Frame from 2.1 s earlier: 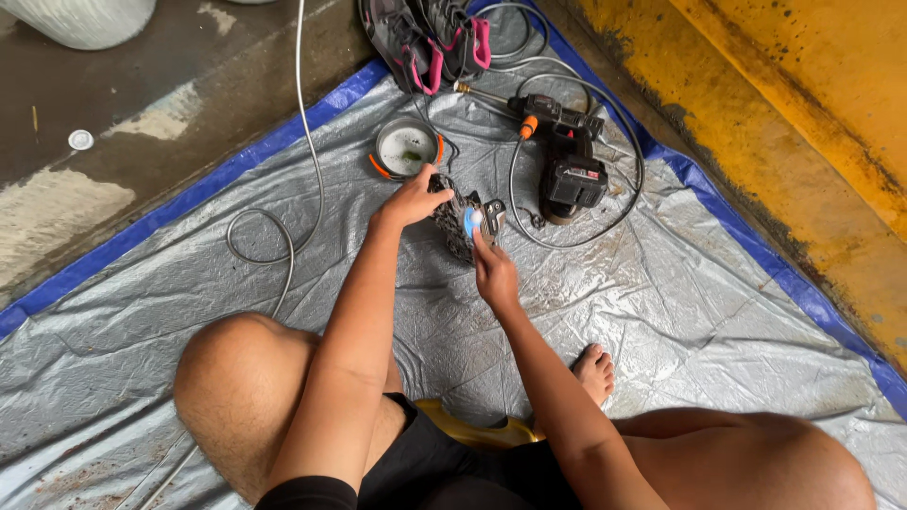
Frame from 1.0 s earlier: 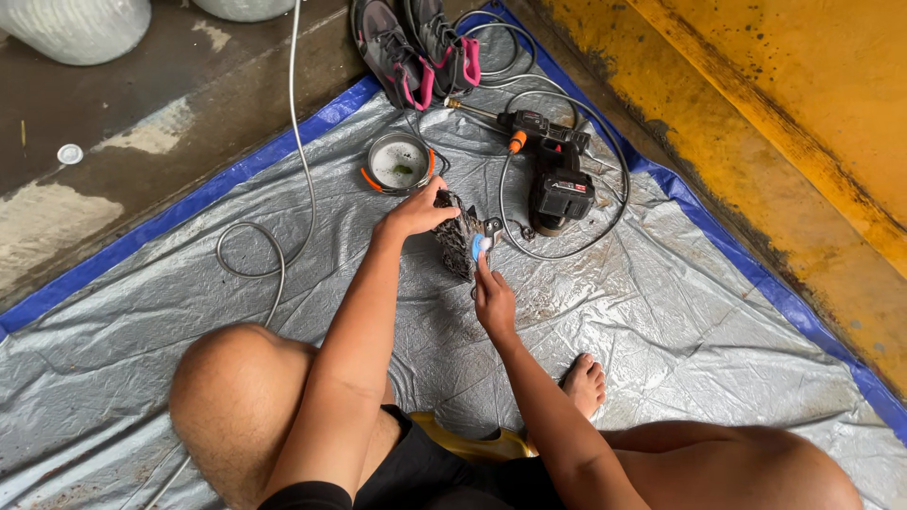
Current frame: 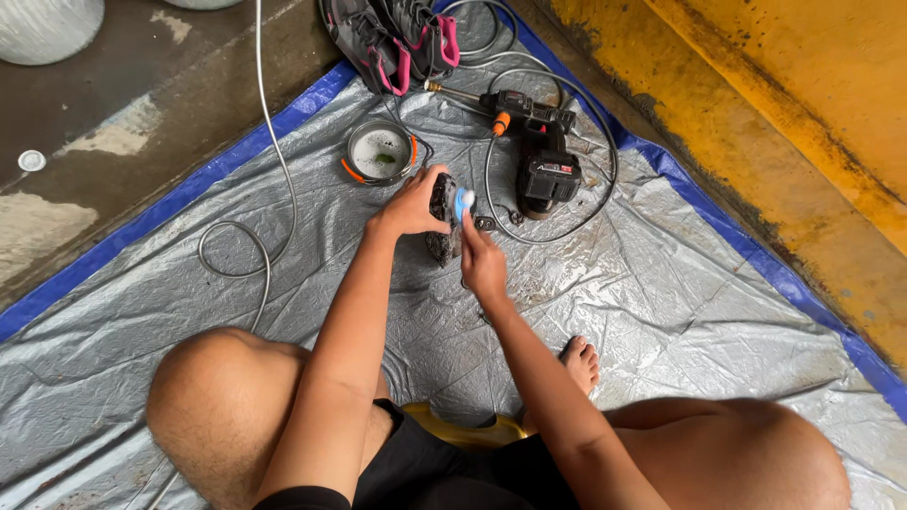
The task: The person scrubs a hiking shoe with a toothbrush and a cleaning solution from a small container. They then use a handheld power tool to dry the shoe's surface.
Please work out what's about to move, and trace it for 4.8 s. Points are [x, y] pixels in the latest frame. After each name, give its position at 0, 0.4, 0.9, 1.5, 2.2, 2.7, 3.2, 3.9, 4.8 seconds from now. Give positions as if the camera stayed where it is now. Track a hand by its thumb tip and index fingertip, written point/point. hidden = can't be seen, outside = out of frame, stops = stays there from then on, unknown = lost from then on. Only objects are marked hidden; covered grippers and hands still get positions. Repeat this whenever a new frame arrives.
blue scrub brush: [463, 211] [459, 207] [457, 219] [455, 208] [455, 195] [452, 192] [454, 173] [443, 185] [458, 169]
left hand: [450, 230]/[449, 171] [444, 232]/[442, 171] [441, 235]/[440, 167] [443, 235]/[439, 168] [447, 232]/[438, 167] [449, 233]/[438, 169] [453, 233]/[430, 169] [454, 225]/[429, 170] [448, 233]/[444, 167]
right hand: [459, 234]/[459, 212] [458, 232]/[457, 209] [456, 245]/[454, 221] [457, 235]/[454, 210] [457, 220]/[454, 199] [468, 222]/[452, 199] [471, 196]/[451, 172] [459, 198]/[450, 186] [469, 192]/[463, 174]

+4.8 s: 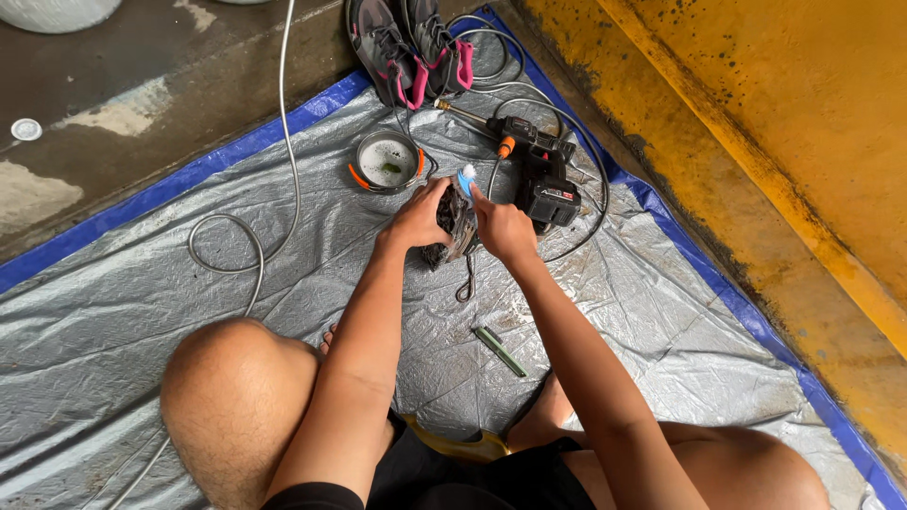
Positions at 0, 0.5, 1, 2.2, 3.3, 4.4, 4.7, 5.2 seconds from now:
dark brown hiking shoe: [451, 227] [443, 228] [437, 222] [443, 237] [438, 247] stops
blue scrub brush: [468, 187] [460, 201] [454, 236] [455, 188] [451, 203] [466, 205] [457, 208] [457, 213]
left hand: [452, 247]/[453, 183] [445, 243]/[444, 178] [440, 238]/[438, 174] [450, 235]/[439, 179] [450, 225]/[457, 191] [442, 222]/[453, 192] stops
right hand: [477, 209]/[471, 192] [468, 227]/[460, 203] [457, 261]/[452, 238] [463, 213]/[459, 193] [462, 228]/[454, 208] [473, 230]/[466, 210] [465, 232]/[458, 213] [464, 237]/[458, 215]

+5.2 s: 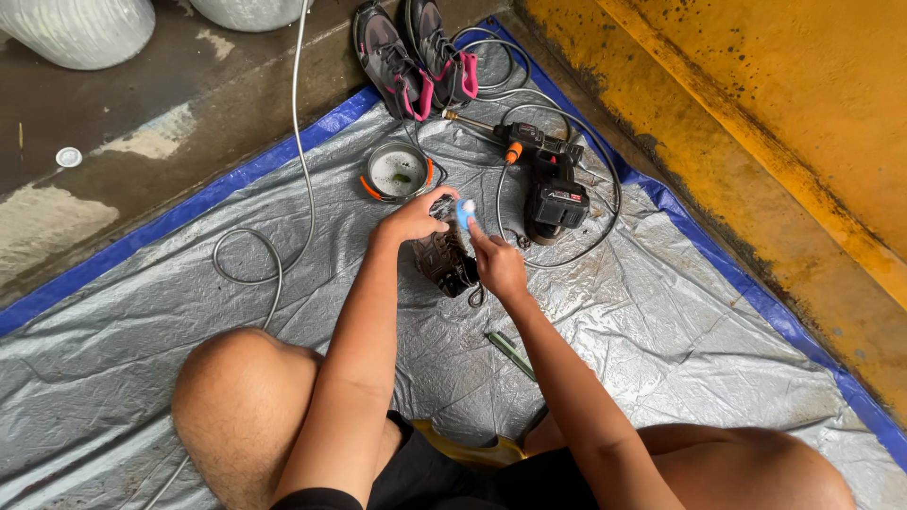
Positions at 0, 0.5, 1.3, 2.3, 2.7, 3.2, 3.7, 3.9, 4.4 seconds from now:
left hand: [447, 227]/[459, 199] [450, 231]/[465, 193] [450, 220]/[458, 197] [447, 216]/[455, 197] [446, 217]/[454, 198] [454, 218]/[454, 204] [452, 232]/[453, 206] [458, 231]/[455, 206] [467, 233]/[463, 203]
right hand: [474, 242]/[467, 221] [471, 239]/[463, 220] [470, 244]/[469, 221] [463, 253]/[465, 229] [456, 255]/[460, 230] [474, 243]/[480, 216] [475, 234]/[478, 221] [471, 231]/[473, 224] [482, 225]/[484, 226]

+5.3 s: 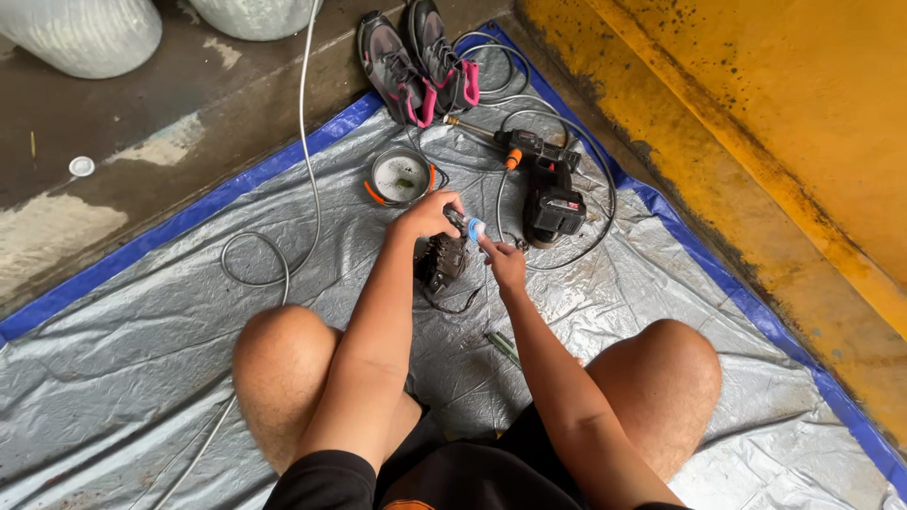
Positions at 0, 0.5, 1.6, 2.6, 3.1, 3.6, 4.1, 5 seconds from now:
blue scrub brush: [478, 232] [478, 236] [473, 240] [497, 227] [498, 231] [482, 227] [479, 228] [480, 216]
left hand: [457, 239]/[460, 213] [457, 241]/[460, 217] [459, 243]/[462, 219] [481, 244]/[475, 214] [479, 243]/[476, 217] [473, 240]/[471, 215] [466, 235]/[465, 211] [473, 225]/[472, 204]
right hand: [476, 235]/[480, 249] [478, 239]/[479, 252] [475, 240]/[475, 251] [496, 222]/[506, 243] [497, 230]/[503, 254] [485, 229]/[495, 247] [481, 231]/[484, 251] [484, 219]/[493, 236]

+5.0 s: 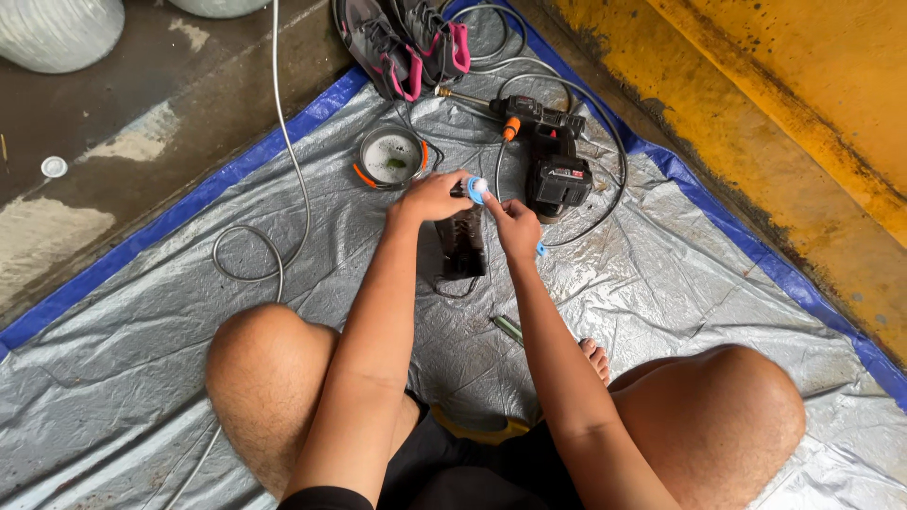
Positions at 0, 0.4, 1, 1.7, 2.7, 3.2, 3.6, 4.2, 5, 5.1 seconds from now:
dark brown hiking shoe: [461, 237] [484, 224] [491, 225] [470, 208] stops
blue scrub brush: [480, 193] [494, 181] [494, 196] [506, 202] [491, 187] [505, 181] [501, 196] [491, 205] [493, 201] [496, 196]
left hand: [471, 203]/[471, 180] [498, 231]/[484, 183] [500, 222]/[488, 188] [477, 198]/[465, 185] [468, 213]/[479, 162] stops
right hand: [484, 196]/[495, 214] [495, 180]/[509, 199] [490, 194]/[518, 195] [500, 201]/[525, 206] [485, 187]/[515, 189] [503, 179]/[534, 185] [495, 193]/[526, 194] [487, 204]/[517, 202] [488, 199]/[516, 197] [495, 195]/[524, 192]

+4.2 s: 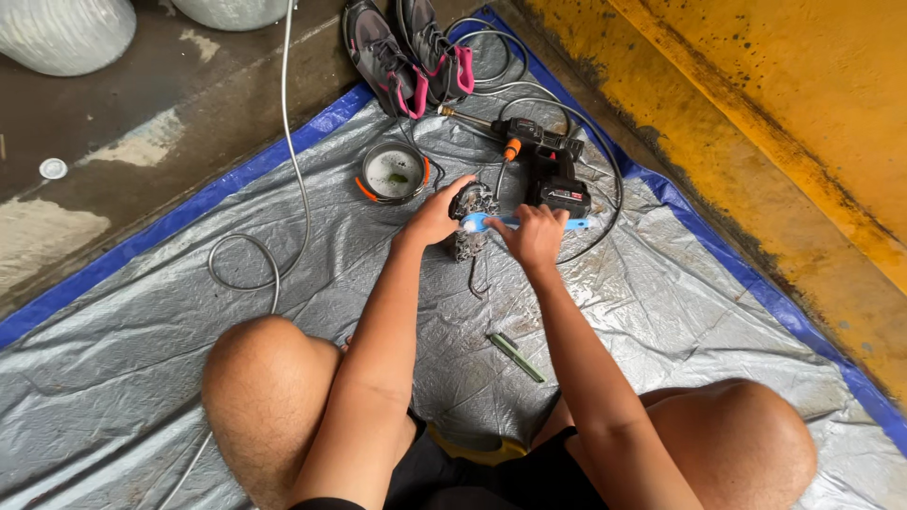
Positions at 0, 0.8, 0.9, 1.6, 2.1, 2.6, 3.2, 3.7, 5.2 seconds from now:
dark brown hiking shoe: [471, 222] [472, 226] [474, 225] [474, 225] [472, 224] [470, 224] [472, 226] [469, 223] [452, 242]
blue scrub brush: [489, 222] [491, 218] [494, 213] [485, 221] [488, 215] [505, 201] [496, 207] [518, 212] [488, 218]
left hand: [463, 228]/[477, 176] [468, 232]/[480, 177] [469, 229]/[481, 177] [464, 231]/[478, 179] [468, 231]/[480, 178] [466, 232]/[477, 180] [467, 230]/[476, 179] [457, 228]/[470, 179] [459, 206]/[468, 191]
right hand: [486, 221]/[514, 220] [486, 216]/[514, 215] [493, 212]/[522, 210] [482, 220]/[510, 218] [482, 213]/[512, 213] [504, 198]/[534, 206] [494, 204]/[524, 214] [515, 210]/[540, 227] [487, 219]/[518, 218]

